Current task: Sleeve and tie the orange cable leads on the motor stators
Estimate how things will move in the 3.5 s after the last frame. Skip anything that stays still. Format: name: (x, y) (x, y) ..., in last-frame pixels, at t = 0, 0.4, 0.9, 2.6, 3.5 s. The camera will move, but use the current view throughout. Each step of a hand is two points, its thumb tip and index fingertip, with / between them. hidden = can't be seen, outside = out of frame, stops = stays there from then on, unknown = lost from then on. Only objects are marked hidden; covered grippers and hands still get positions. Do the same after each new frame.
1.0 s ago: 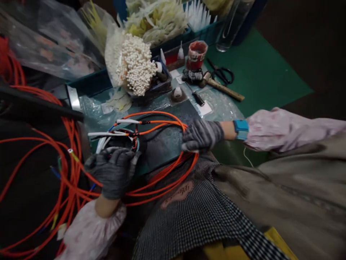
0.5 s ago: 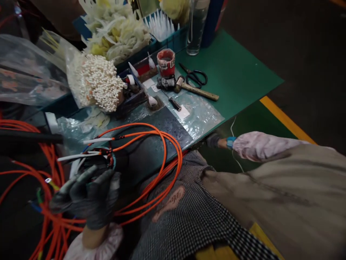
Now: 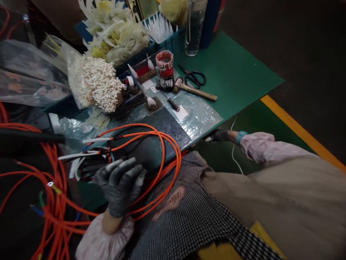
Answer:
small curved green circuit board: hidden (202, 150) (188, 148) (107, 138) (93, 171)
left hand: (142, 170)/(143, 169) (202, 156)/(200, 145) (190, 150)/(180, 130) (56, 129)/(55, 126) (108, 187)/(110, 179)
right hand: (200, 135)/(201, 136) (214, 155)/(204, 150) (199, 148)/(194, 146) (110, 142)/(112, 142) (100, 173)/(88, 170)

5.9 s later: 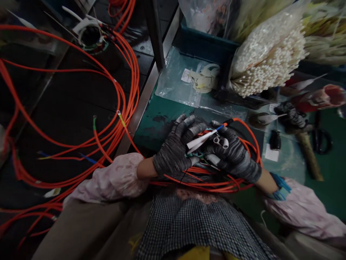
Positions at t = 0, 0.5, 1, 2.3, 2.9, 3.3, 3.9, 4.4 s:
motor stator with orange cable leads: (204, 147) (197, 125) (193, 121) stops
small curved green circuit board: (196, 154) (184, 127) (201, 133) (195, 133) (197, 134) (197, 134) hidden hidden
thin white tie: hidden hidden hidden hidden hidden (210, 147) (204, 141) (201, 138)
left hand: (202, 155)/(212, 131) (194, 137)/(203, 107) (195, 141)/(196, 136) (196, 139)/(198, 137) (196, 139)/(195, 138) (198, 139)/(196, 136) (198, 139)/(196, 140) (198, 140)/(196, 140)
right hand: (209, 154)/(202, 148) (206, 134)/(198, 131) (206, 159)/(205, 144) (255, 94)/(267, 90) (318, 111)/(321, 116) (234, 152)/(229, 159) (196, 124)/(194, 126) (202, 127)/(199, 125)

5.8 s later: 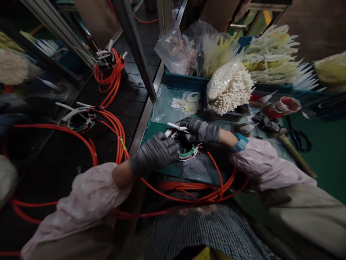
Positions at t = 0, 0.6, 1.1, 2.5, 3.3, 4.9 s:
small white glue bottle: (246, 129) (246, 129) (246, 129) (246, 129) (246, 129) (200, 169)
thin white tie: (197, 149) (196, 149) (195, 141) hidden (197, 141) hidden
thin white tie: hidden hidden hidden hidden (182, 157) (185, 176)
left hand: (175, 151)/(175, 155) (176, 157)/(175, 155) (183, 159)/(178, 158) (181, 161)/(180, 158) (180, 159)/(181, 158) (174, 144)/(174, 137)
right hand: (186, 137)/(176, 131) (216, 117)/(217, 114) (210, 113)/(211, 108) (182, 151)/(180, 150) (181, 166)/(179, 162) (198, 175)/(196, 162)

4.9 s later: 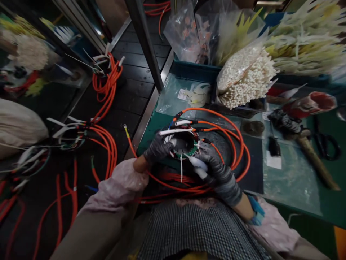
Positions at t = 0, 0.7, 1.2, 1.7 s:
motor stator with orange cable leads: (183, 142) (187, 162) (197, 160) (213, 153)
small white glue bottle: (198, 163) (199, 177) (214, 175) (225, 169)
thin white tie: (182, 168) (191, 191) (195, 186) (207, 185)
left hand: (174, 135)/(176, 129) (180, 169)/(187, 152) (192, 160)/(200, 148) (213, 148)/(216, 135)
right hand: (196, 168)/(194, 155) (197, 177)/(191, 172) (209, 174)/(206, 166) (222, 166)/(220, 161)

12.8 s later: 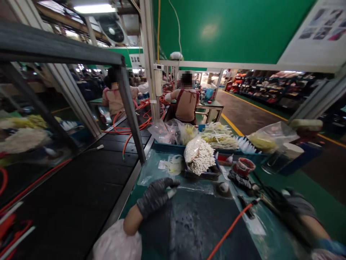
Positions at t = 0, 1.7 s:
left hand: (175, 191)/(179, 185) (158, 180)/(161, 177)

